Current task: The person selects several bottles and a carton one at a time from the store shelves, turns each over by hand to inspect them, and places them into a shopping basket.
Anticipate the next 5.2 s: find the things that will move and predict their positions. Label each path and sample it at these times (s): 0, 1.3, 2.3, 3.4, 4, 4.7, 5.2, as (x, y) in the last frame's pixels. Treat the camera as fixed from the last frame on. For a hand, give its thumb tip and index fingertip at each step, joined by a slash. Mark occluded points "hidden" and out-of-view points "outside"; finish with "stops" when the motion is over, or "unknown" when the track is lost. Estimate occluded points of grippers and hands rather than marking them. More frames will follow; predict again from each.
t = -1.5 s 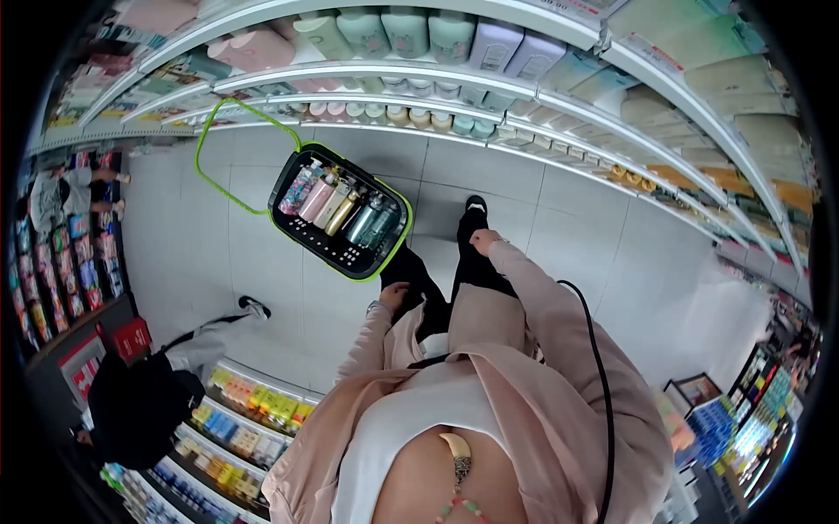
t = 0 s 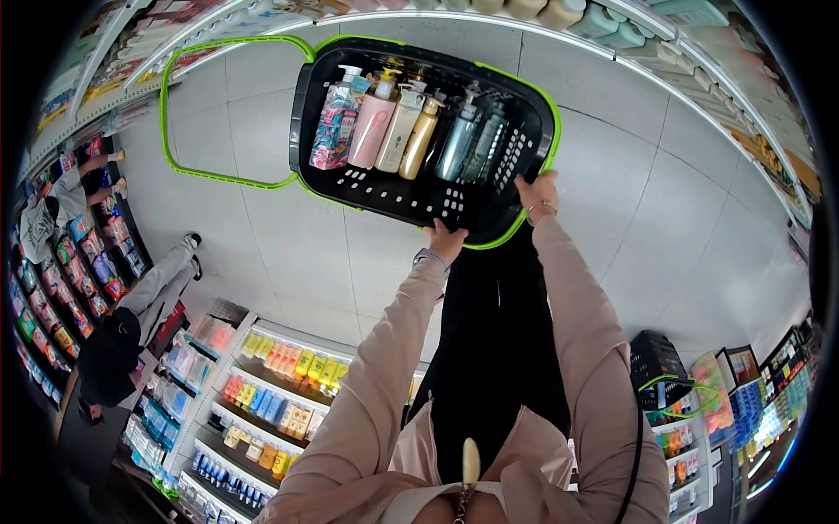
black shopping basket with green handle: (425, 141) (411, 128) stops
pink pump bottle: (371, 127) (374, 121) (164, 156) hidden hidden hidden hidden
left hand: (465, 231)/(431, 218) (380, 158)/(376, 152) (229, 262)/(255, 218) unknown
right hand: (518, 177)/(546, 177) (384, 88)/(390, 77) outside unknown

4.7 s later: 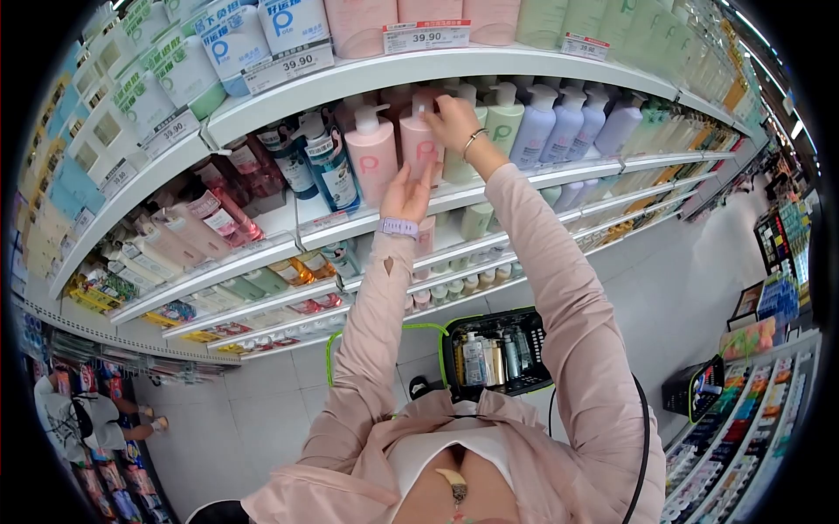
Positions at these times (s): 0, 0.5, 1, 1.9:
left hand: (404, 161)/(425, 154) (410, 242)/(424, 229) (397, 427)/(395, 425) (337, 391)/(340, 386)
right hand: (423, 113)/(435, 111) (452, 172)/(454, 151) (460, 388)/(461, 386) (379, 436)/(382, 435)

